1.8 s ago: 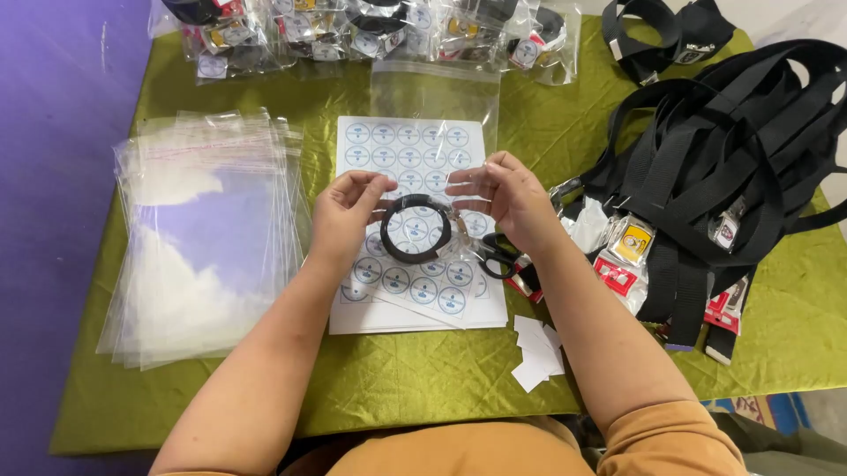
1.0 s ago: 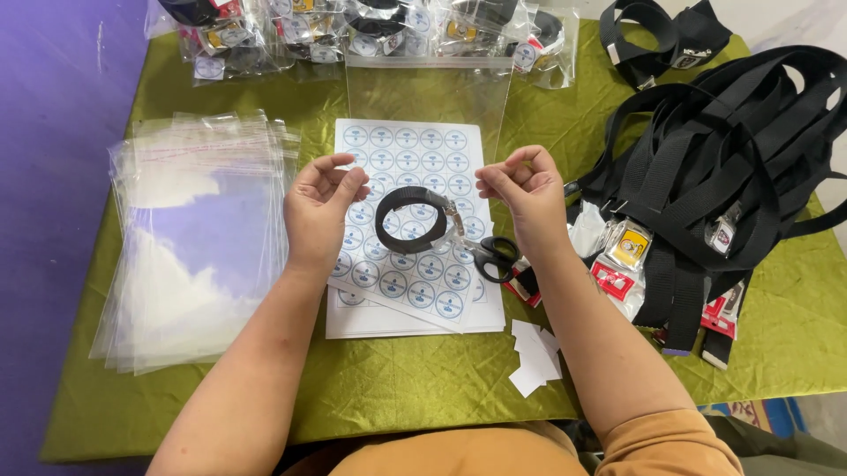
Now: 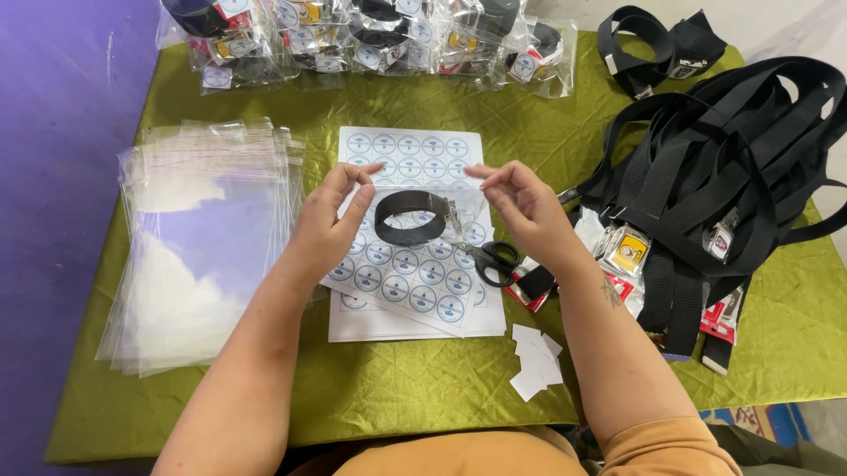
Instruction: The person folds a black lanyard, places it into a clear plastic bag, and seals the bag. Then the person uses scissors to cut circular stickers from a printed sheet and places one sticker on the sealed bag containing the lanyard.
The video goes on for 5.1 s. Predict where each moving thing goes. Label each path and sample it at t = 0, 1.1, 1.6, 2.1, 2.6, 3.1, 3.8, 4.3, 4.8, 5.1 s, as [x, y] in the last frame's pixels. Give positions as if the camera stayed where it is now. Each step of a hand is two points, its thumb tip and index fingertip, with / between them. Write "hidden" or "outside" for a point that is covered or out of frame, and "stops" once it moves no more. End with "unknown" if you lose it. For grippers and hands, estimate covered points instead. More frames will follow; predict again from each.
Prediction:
coiled black lanyard in clear bag: [414, 217] [422, 201] [440, 201] [617, 11] [568, 26] [560, 37] [549, 34] stops
left hand: [371, 187]/[372, 193] [395, 197]/[395, 186] [391, 190]/[391, 179] [392, 192]/[393, 186] [401, 202]/[403, 195] [404, 202]/[406, 195] [404, 202]/[406, 196] [405, 203]/[407, 196] [410, 208]/[408, 196] [411, 217]/[413, 204]
right hand: [489, 192]/[482, 193] [469, 202]/[467, 180] [477, 206]/[475, 195] [634, 26]/[642, 37] [586, 33]/[597, 38] [575, 43]/[599, 40] [575, 48]/[591, 37] [579, 44]/[599, 37] [641, 2]/outside outside

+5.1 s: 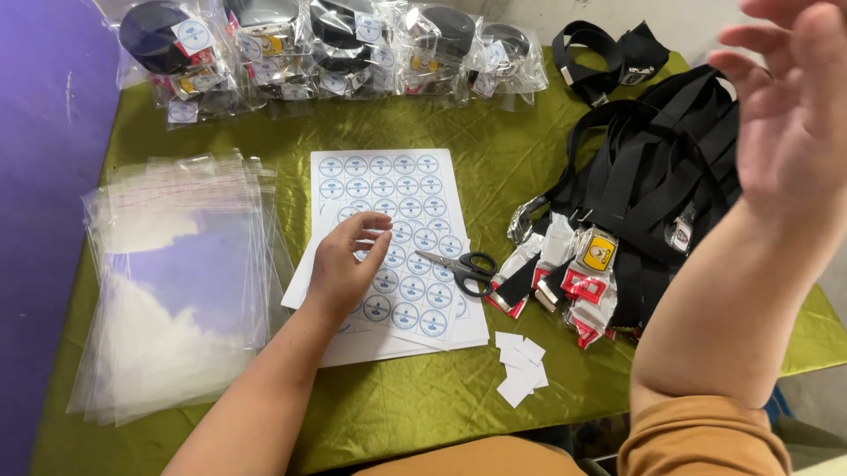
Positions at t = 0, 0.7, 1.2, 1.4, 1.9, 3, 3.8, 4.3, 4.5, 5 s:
black lanyard with metal buckle: hidden [583, 130] [610, 105] [590, 124] [524, 160] [438, 179] [430, 247] [404, 281] [417, 287] [419, 275]
left hand: [388, 237]/[389, 224] [389, 250]/[392, 234] [405, 255]/[407, 237] [427, 263]/[419, 233] [424, 266]/[425, 262] [419, 262]/[418, 249] [427, 273]/[431, 264] [402, 247]/[412, 245] [423, 274]/[429, 281] [420, 268]/[435, 271]
right hand: [814, 20]/[772, 5] [566, 204]/[542, 185] [538, 180]/[533, 166] [499, 199]/[497, 182] [455, 222]/[473, 209] [413, 272]/[405, 237] [439, 231]/[426, 231] [423, 257]/[429, 243] [448, 217]/[452, 186] [478, 189]/[470, 187]

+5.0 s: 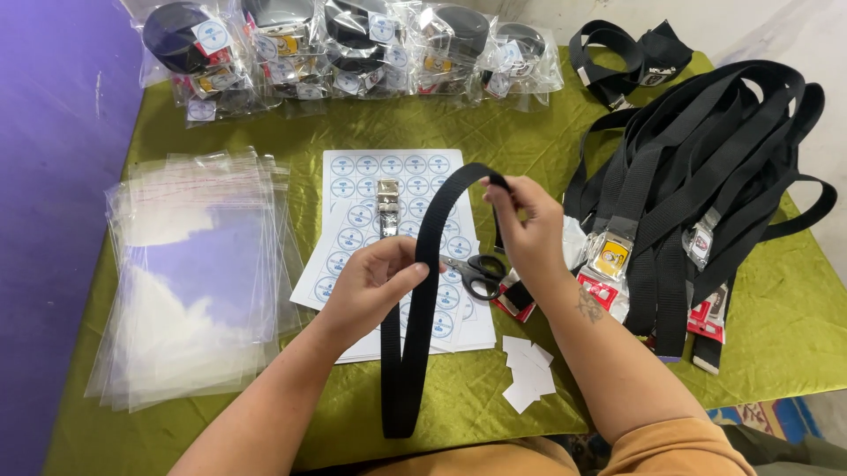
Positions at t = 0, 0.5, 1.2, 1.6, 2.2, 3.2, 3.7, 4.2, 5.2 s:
black lanyard with metal buckle: [426, 271] [449, 277] [429, 282] [437, 283] [431, 271] [442, 272] [400, 267] [426, 264] [426, 242]
left hand: [426, 264]/[442, 267] [458, 275]/[474, 270] [430, 256]/[439, 246] [440, 266]/[437, 257] [433, 257]/[435, 238] [455, 290]/[439, 244] [405, 238]/[391, 203] [434, 258]/[424, 235] [442, 267]/[427, 236]
right hand: [489, 187]/[480, 185] [480, 208]/[475, 172] [447, 232]/[444, 217] [449, 228]/[444, 258] [462, 224]/[452, 215] [460, 213]/[462, 214] [426, 256]/[418, 239] [439, 248]/[431, 249] [441, 246]/[436, 243]

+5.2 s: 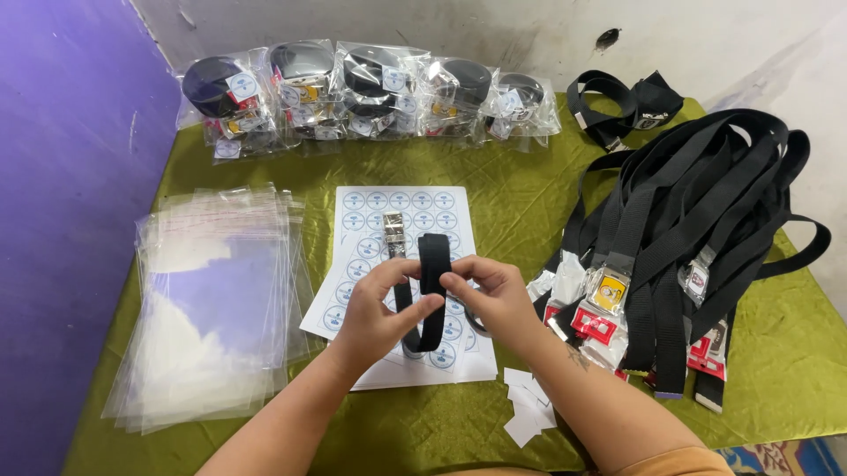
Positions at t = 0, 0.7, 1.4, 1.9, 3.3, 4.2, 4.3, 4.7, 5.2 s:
black lanyard with metal buckle: [429, 275] [425, 261] [468, 234] [448, 261] [461, 273] [470, 233] [465, 235] [446, 237] [448, 246]
left hand: [443, 299]/[430, 269] [388, 255]/[428, 258] [462, 227]/[467, 231] [454, 214]/[444, 248] [486, 276]/[496, 263] [448, 221]/[471, 226] [446, 216]/[467, 227] [428, 205]/[444, 220] [431, 213]/[459, 218]
right hand: [442, 278]/[438, 276] [452, 268]/[441, 247] [465, 274]/[472, 252] [445, 294]/[449, 278] [485, 262]/[495, 194] [500, 223]/[485, 212] [490, 233]/[475, 223] [444, 283]/[449, 242] [467, 256]/[456, 257]

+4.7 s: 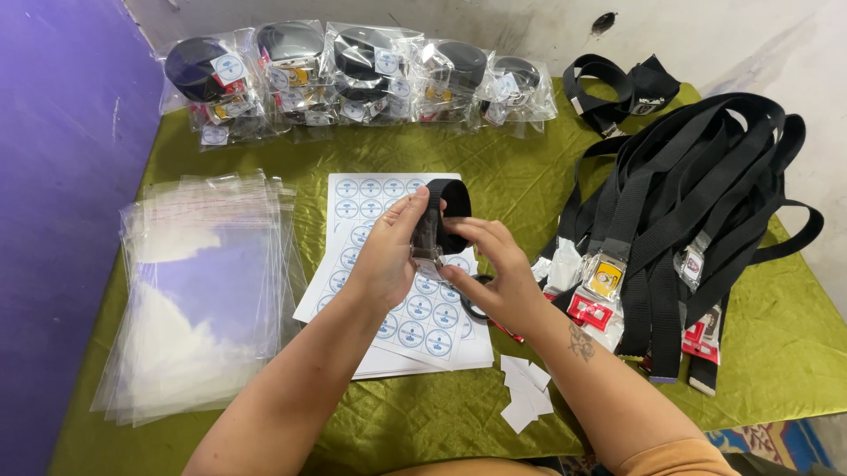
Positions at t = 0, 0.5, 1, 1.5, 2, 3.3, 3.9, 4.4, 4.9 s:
black lanyard with metal buckle: [442, 222] [443, 232] [453, 212] [462, 200] [461, 210] [450, 230] stops
clear plastic bag: hidden hidden hidden hidden hidden hidden [209, 286] [216, 284] [229, 292]
left hand: [423, 189]/[440, 205] [426, 198]/[455, 203] [408, 187]/[425, 211] [439, 203]/[454, 193] [434, 201]/[456, 208] [434, 249]/[433, 217] [437, 245]/[430, 215] [260, 238]/[234, 223] [271, 244]/[271, 241]
right hand: [440, 269]/[445, 227] [463, 242]/[452, 243] [479, 231]/[468, 223] [493, 226]/[477, 214] [473, 239]/[493, 195] [458, 258]/[464, 217] [465, 261]/[466, 223] [457, 266]/[467, 222] [458, 264]/[465, 226]

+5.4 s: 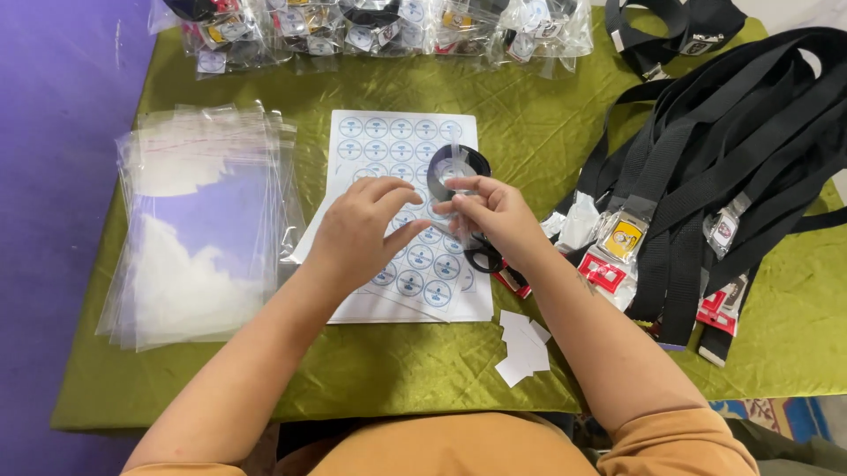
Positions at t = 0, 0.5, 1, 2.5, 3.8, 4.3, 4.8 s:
black lanyard with metal buckle: [458, 176] [458, 176] [458, 176] [458, 175] [431, 183] [415, 211] [424, 199]
clear plastic bag: [371, 212] [363, 200] [370, 189] [341, 165] [312, 159] [336, 145] [343, 142]
left hand: [423, 220]/[418, 204] [418, 217]/[415, 194] [415, 203]/[416, 196] [384, 214]/[390, 196] [370, 211]/[365, 179] [379, 216]/[388, 178] [400, 205]/[418, 184]
right hand: [455, 200]/[445, 184] [443, 205]/[424, 193] [434, 204]/[431, 205] [466, 210]/[462, 195] [449, 217]/[440, 201] [434, 239]/[428, 224] [436, 230]/[429, 210]

